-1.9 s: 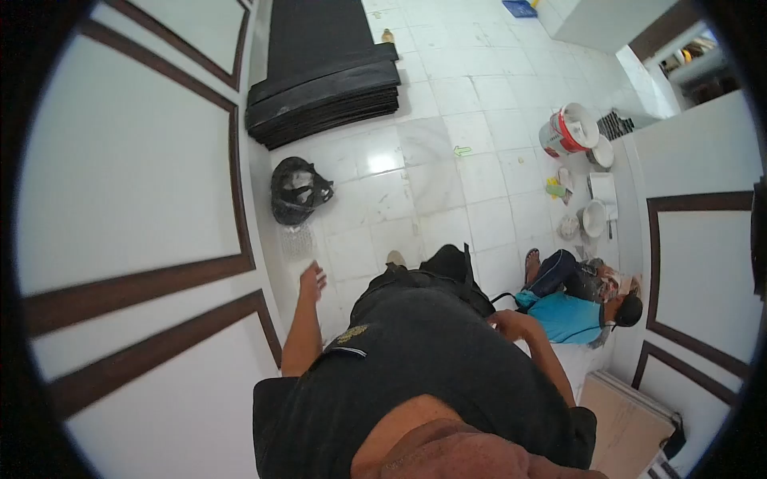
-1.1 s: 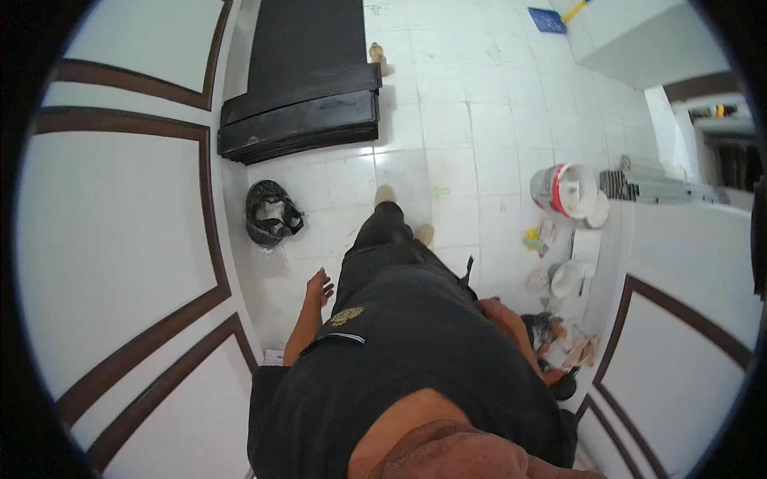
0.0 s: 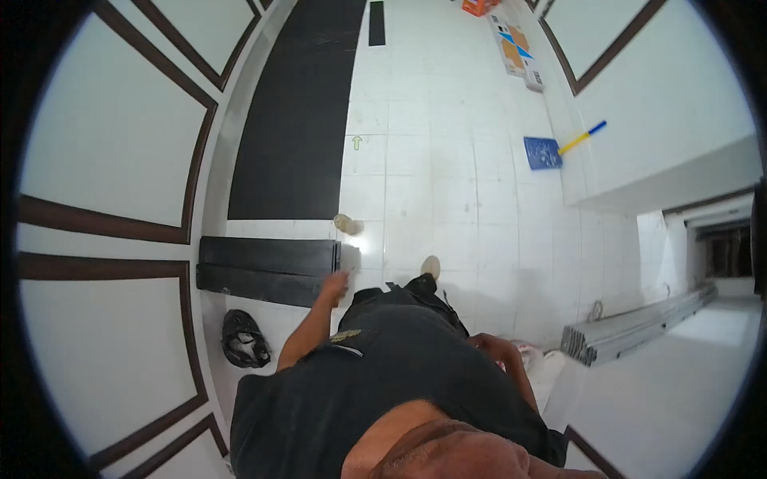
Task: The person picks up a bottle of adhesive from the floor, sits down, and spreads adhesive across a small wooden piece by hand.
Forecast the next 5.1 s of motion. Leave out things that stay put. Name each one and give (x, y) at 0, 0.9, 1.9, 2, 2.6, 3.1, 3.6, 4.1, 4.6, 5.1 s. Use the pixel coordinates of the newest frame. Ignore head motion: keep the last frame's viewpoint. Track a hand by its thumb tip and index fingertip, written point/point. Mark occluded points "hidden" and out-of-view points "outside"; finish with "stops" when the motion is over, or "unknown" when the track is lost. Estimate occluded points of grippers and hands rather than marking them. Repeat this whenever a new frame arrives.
clear plastic bottle of yellow adhesive: (345, 224) (345, 224) (345, 224) (345, 224) (345, 224) (343, 215) (347, 182) (332, 229) (338, 321) (335, 373)
left hand: (347, 271)/(348, 275) (342, 212)/(346, 222) (401, 203)/(403, 214) (406, 196)/(401, 210) (388, 197)/(381, 215) (399, 193)/(395, 214) (358, 170)/(333, 187) (334, 196)/(320, 218) (344, 303)/(321, 325) (342, 368)/(322, 380)
right hand: (469, 358)/(463, 352) (473, 202)/(473, 206) (391, 164)/(390, 161) (355, 175)/(351, 171) (342, 220)/(331, 217) (342, 209)/(334, 212) (333, 172)/(320, 187) (316, 168)/(265, 179) (330, 345)/(300, 338) (317, 410)/(294, 405)

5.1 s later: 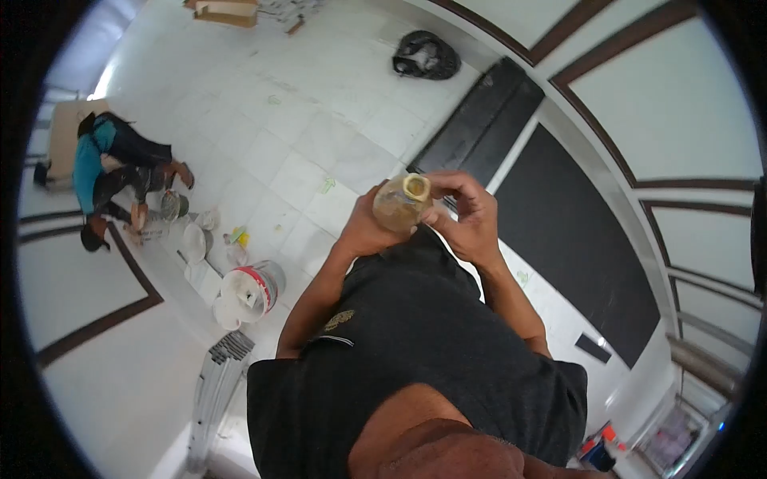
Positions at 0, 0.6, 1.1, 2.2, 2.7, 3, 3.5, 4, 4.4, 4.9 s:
clear plastic bottle of yellow adhesive: (400, 205) (400, 139) (353, 89) (273, 7) (230, 63) (245, 91) (220, 39) (274, 15) (290, 4) outside
left hand: (413, 231)/(407, 193) (405, 168)/(390, 128) (347, 98)/(348, 66) outside (227, 37)/(213, 47) (242, 61)/(233, 73) (225, 10)/(216, 16) outside/(276, 2) outside outside
right hand: (415, 217)/(429, 184) (410, 117)/(407, 95) (334, 44)/(338, 22) outside outside outside outside outside outside outside

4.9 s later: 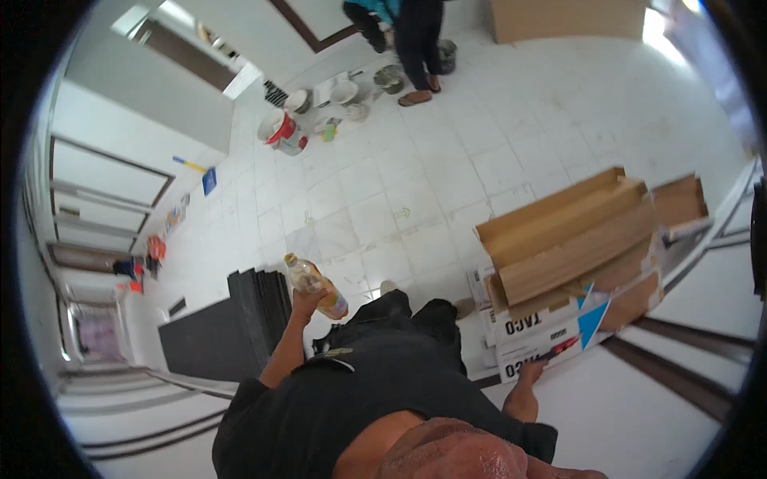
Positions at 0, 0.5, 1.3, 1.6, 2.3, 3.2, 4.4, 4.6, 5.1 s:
clear plastic bottle of yellow adhesive: (316, 286) (303, 323) (289, 289) (295, 334) (311, 343) (267, 324) (187, 258) (183, 257) (198, 269)
small rectangular wooden piece: (531, 363) (531, 351) (543, 316) (526, 333) hidden hidden hidden (233, 177) (184, 189)
left hand: (327, 292)/(317, 277) (320, 340)/(311, 330) (297, 298)/(288, 278) (303, 335)/(289, 324) (322, 342)/(319, 340) (274, 315)/(273, 323) (188, 250)/(190, 260) (183, 250)/(185, 257) (198, 257)/(202, 267)
right hand: (530, 356)/(542, 360) (518, 357)/(525, 349) (536, 314)/(544, 311) (533, 325)/(538, 318) (484, 317)/(500, 316) (364, 216)/(380, 209) (242, 177)/(247, 173) (231, 178)/(235, 174) (183, 187)/(184, 187)

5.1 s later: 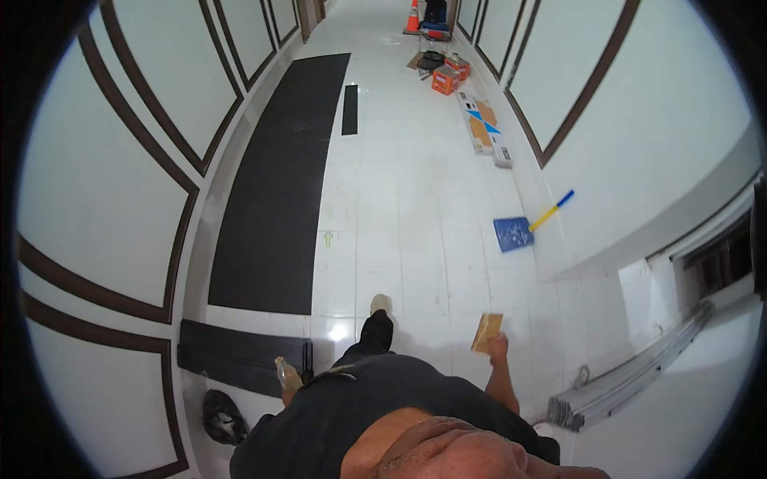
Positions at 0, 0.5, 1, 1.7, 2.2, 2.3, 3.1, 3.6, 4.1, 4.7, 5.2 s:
clear plastic bottle of yellow adhesive: (289, 378) (333, 220) (366, 156) (370, 105) (380, 58) (377, 69) (362, 52) (369, 26) (359, 32) (364, 1) outside
small rectangular wooden piece: (487, 333) (476, 301) (501, 180) (475, 128) (472, 97) (470, 86) (435, 53) (434, 45) (419, 27) (419, 16) (406, 5)
left hand: (308, 387)/(291, 386) (347, 220)/(330, 219) (377, 152)/(365, 153) (380, 104)/(366, 106) (385, 57)/(378, 59) (383, 65)/(372, 71) (369, 49)/(359, 53) (372, 25)/(366, 26) (373, 33)/(366, 35) (369, 1)/(364, 3) outside
right hand: (490, 338)/(491, 335) (470, 303)/(476, 309) (502, 178)/(502, 181) (474, 127)/(478, 132) (474, 95)/(475, 99) (471, 83)/(472, 87) (436, 52)/(437, 54) (436, 44)/(438, 46) (422, 25)/(423, 28) (420, 16)/(418, 17) (405, 4)/(406, 6)

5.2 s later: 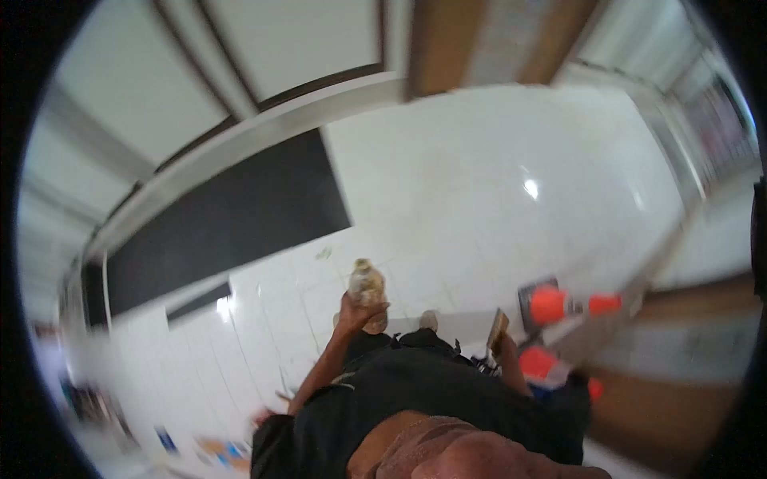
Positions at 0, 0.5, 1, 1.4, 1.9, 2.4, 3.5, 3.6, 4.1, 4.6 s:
clear plastic bottle of yellow adhesive: (368, 292) (373, 312) (363, 307) (366, 296) (355, 291) (361, 305) (384, 304) stops
small rectangular wooden piece: (497, 332) (465, 265) (420, 305) (403, 288) (392, 275) (406, 275) (411, 293) (411, 316) (428, 372) (428, 371)
left hand: (387, 306)/(376, 292) (391, 324)/(371, 309) (381, 311)/(360, 308) (380, 295)/(370, 294) (369, 286)/(360, 289) (368, 297)/(360, 302) (394, 316)/(403, 306) (408, 324)/(403, 319) (427, 375)/(416, 369) (425, 374)/(416, 366)
right hand: (502, 330)/(496, 331) (468, 264)/(467, 271) (424, 302)/(420, 306) (407, 285)/(405, 289) (398, 277)/(398, 278) (411, 276)/(412, 276) (416, 299)/(415, 289) (418, 323)/(415, 313) (433, 371)/(431, 356) (440, 369)/(435, 346)

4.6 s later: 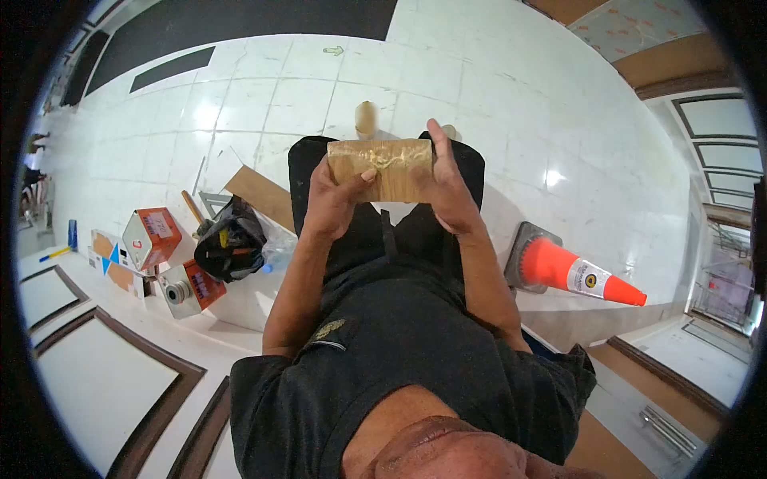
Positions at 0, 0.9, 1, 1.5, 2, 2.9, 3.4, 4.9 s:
small rectangular wooden piece: (380, 170) (387, 165) (387, 166) (380, 176) (384, 179) (398, 149) (415, 144) (393, 67)
left hand: (370, 171)/(361, 149) (372, 164)/(372, 157) (372, 159)/(371, 158) (379, 166)/(361, 149) (378, 165)/(362, 159) (311, 145)/(334, 143) (360, 170)/(357, 156) (393, 39)/(403, 51)
right hand: (408, 166)/(422, 132) (394, 158)/(414, 135) (396, 160)/(417, 133) (414, 147)/(413, 149) (407, 156)/(409, 155) (432, 131)/(423, 126) (452, 135)/(422, 131) (398, 48)/(404, 51)

